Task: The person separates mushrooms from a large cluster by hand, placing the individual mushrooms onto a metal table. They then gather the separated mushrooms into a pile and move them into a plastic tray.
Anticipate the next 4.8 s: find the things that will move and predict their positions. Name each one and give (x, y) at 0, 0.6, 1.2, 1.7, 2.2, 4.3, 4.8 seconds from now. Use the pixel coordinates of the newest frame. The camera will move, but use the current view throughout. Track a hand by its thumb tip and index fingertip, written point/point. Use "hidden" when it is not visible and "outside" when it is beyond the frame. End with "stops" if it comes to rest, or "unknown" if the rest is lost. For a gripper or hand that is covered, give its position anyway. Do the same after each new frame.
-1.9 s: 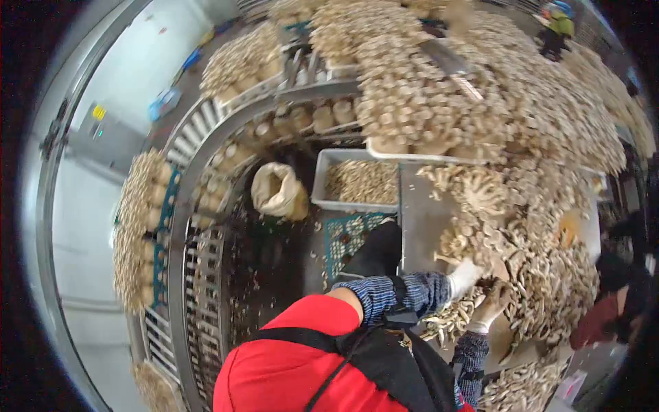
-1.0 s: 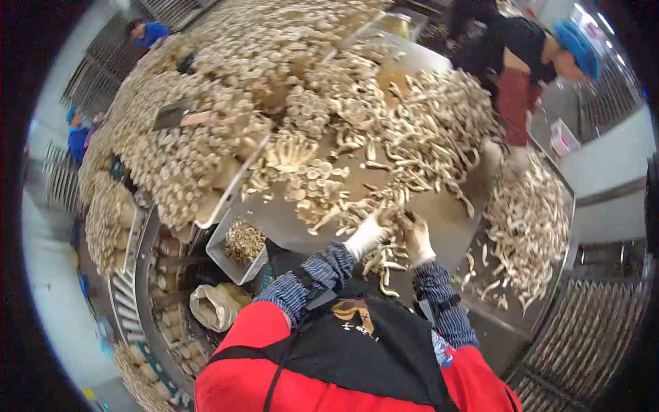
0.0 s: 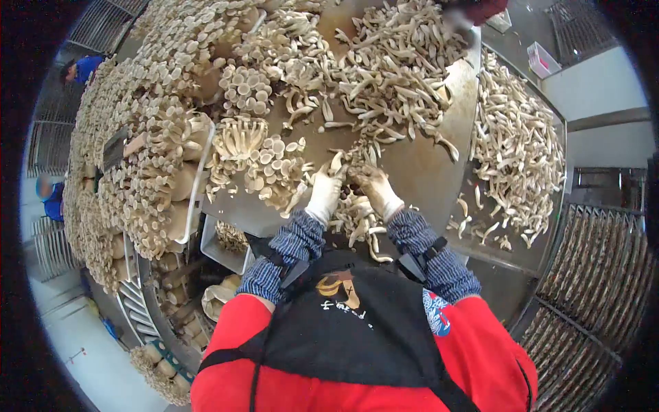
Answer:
medium mushroom cluster: (285, 188) (285, 188) (285, 188) (285, 188) (285, 188) (318, 151) (338, 166)
left hand: (344, 166)/(341, 161) (347, 167)/(348, 160) (329, 221)/(330, 201) (317, 201)/(316, 180) (324, 190)/(319, 170) (320, 163)/(324, 146) (334, 179)/(331, 170)
right hand: (356, 176)/(351, 170) (350, 160)/(354, 152) (364, 212)/(354, 197) (367, 147)/(379, 126) (345, 154)/(344, 140) (336, 175)/(347, 151) (352, 180)/(361, 165)

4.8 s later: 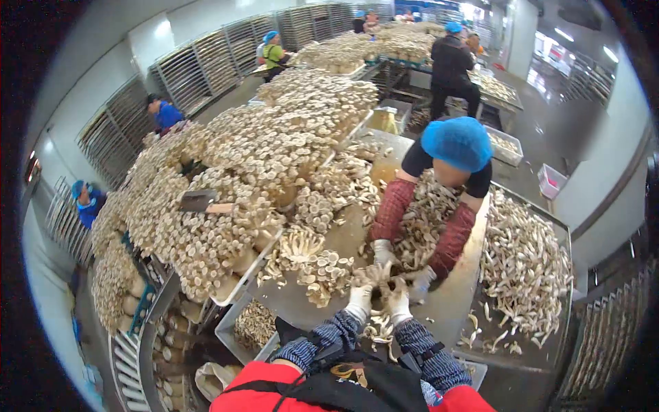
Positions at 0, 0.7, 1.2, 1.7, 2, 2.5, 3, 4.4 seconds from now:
left hand: (372, 282)/(370, 278) (373, 282)/(369, 274) (370, 281)/(371, 275) (367, 283)/(370, 279) (358, 280)/(367, 276) (360, 272)/(369, 273) (375, 279)/(374, 278) (371, 281)/(382, 279)
right hand: (385, 286)/(392, 277) (385, 281)/(390, 278) (388, 286)/(389, 283) (381, 289)/(378, 284) (385, 277)/(381, 272) (383, 282)/(380, 280) (388, 278)/(386, 275) (376, 294)/(381, 275)

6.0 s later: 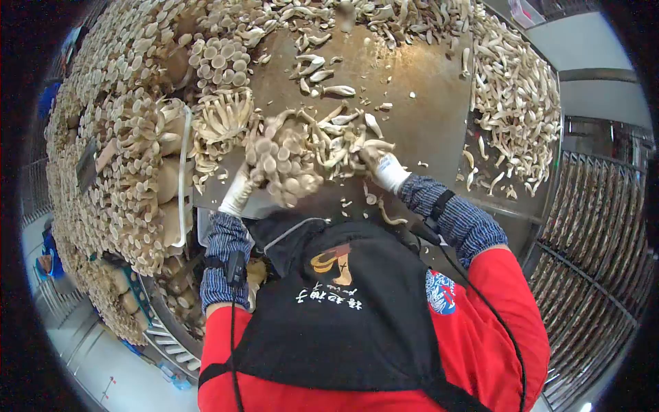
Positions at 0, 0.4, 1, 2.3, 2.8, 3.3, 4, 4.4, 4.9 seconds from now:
large round-capped mushroom cluster: (282, 160) (314, 152) (335, 152) (338, 158) (335, 162) (329, 161) (351, 201) stops
long-stemmed mushroom clump: hidden hidden hidden hidden hidden hidden (294, 143) (346, 153) (330, 145)
left hand: (265, 174)/(257, 152) (319, 160)/(328, 148) (310, 153)/(309, 141) (329, 111)/(340, 113) (317, 94)/(317, 93) (324, 167)/(307, 130) (302, 154)/(297, 140) (340, 155)/(350, 140) (339, 150)/(346, 133)
right hand: (367, 161)/(369, 153) (361, 147)/(358, 141) (434, 178)/(432, 170) (378, 101)/(366, 102) (325, 131)/(323, 119) (353, 157)/(348, 151) (406, 204)/(403, 190) (451, 211)/(457, 203) (387, 160)/(386, 150)

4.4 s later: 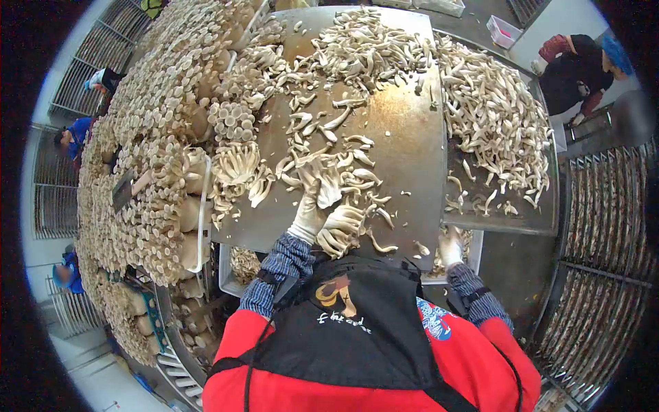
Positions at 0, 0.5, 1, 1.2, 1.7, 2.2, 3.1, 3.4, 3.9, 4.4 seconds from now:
long-stemmed mushroom clump: (322, 182) (305, 174) (322, 174) (327, 171) (323, 169) (326, 168) (316, 166) (310, 174) (308, 161) (313, 168)
left hand: (315, 182)/(327, 173) (310, 176)/(319, 165) (314, 173)/(326, 164) (316, 174)/(322, 165) (335, 187)/(318, 161) (322, 179)/(323, 171) (319, 175)/(321, 177) (307, 174)/(314, 166) (314, 169)/(305, 160) (317, 179)/(313, 165)
right hand: (440, 233)/(446, 225) (348, 179)/(348, 173) (345, 173)/(342, 169) (347, 171)/(344, 167) (340, 179)/(338, 173) (343, 171)/(334, 171) (328, 171)/(327, 160) (334, 183)/(326, 173) (319, 161)/(324, 157) (332, 163)/(334, 152)

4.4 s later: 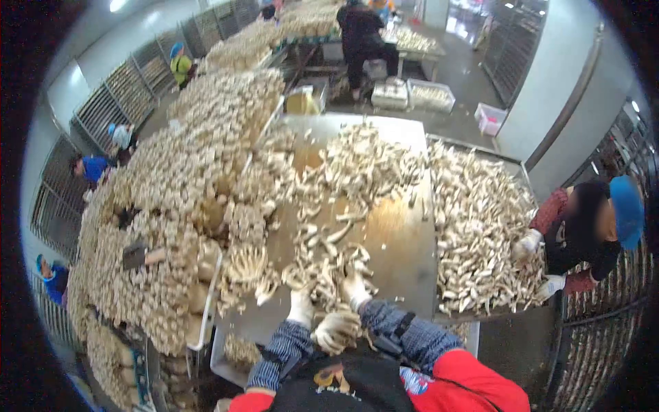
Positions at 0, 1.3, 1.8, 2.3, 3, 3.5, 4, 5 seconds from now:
small pale mushroom clump: (267, 285) (265, 280) (302, 274) (310, 273) (305, 273) hidden hidden hidden
handful of mushroom scraps: hidden (228, 295) (228, 295) (228, 295) (228, 295) (224, 295) (238, 298) (435, 338)
left hand: (321, 289)/(318, 276) (274, 286)/(261, 276) (307, 283)/(307, 276) (311, 278)/(312, 274) (296, 276)/(300, 271) (232, 292)/(215, 291) (242, 305)/(230, 293) (290, 276)/(278, 267)
right hand: (334, 274)/(336, 265) (441, 342)/(443, 332) (350, 294)/(351, 288) (321, 278)/(321, 273) (305, 274)/(303, 274) (298, 271)/(296, 259) (244, 292)/(238, 284) (432, 325)/(435, 320)

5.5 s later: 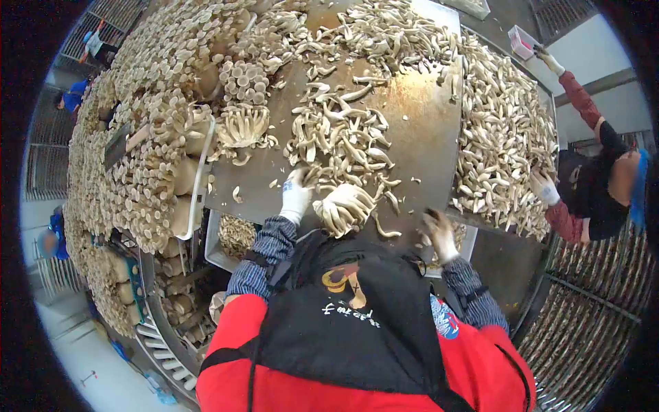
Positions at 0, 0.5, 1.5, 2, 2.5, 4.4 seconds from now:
large round-capped mushroom cluster: (344, 209) (347, 209) (325, 155) (332, 152) (332, 154) (336, 159)
left hand: (319, 180)/(312, 170) (332, 220)/(354, 195) (333, 167)/(326, 153) (338, 172)/(336, 152) (345, 182)/(341, 155) (336, 175)/(344, 173)
right hand: (426, 219)/(431, 208) (438, 222)/(437, 214) (338, 187)/(355, 150) (373, 170)/(382, 142) (362, 177)/(360, 150) (463, 257)/(471, 252)

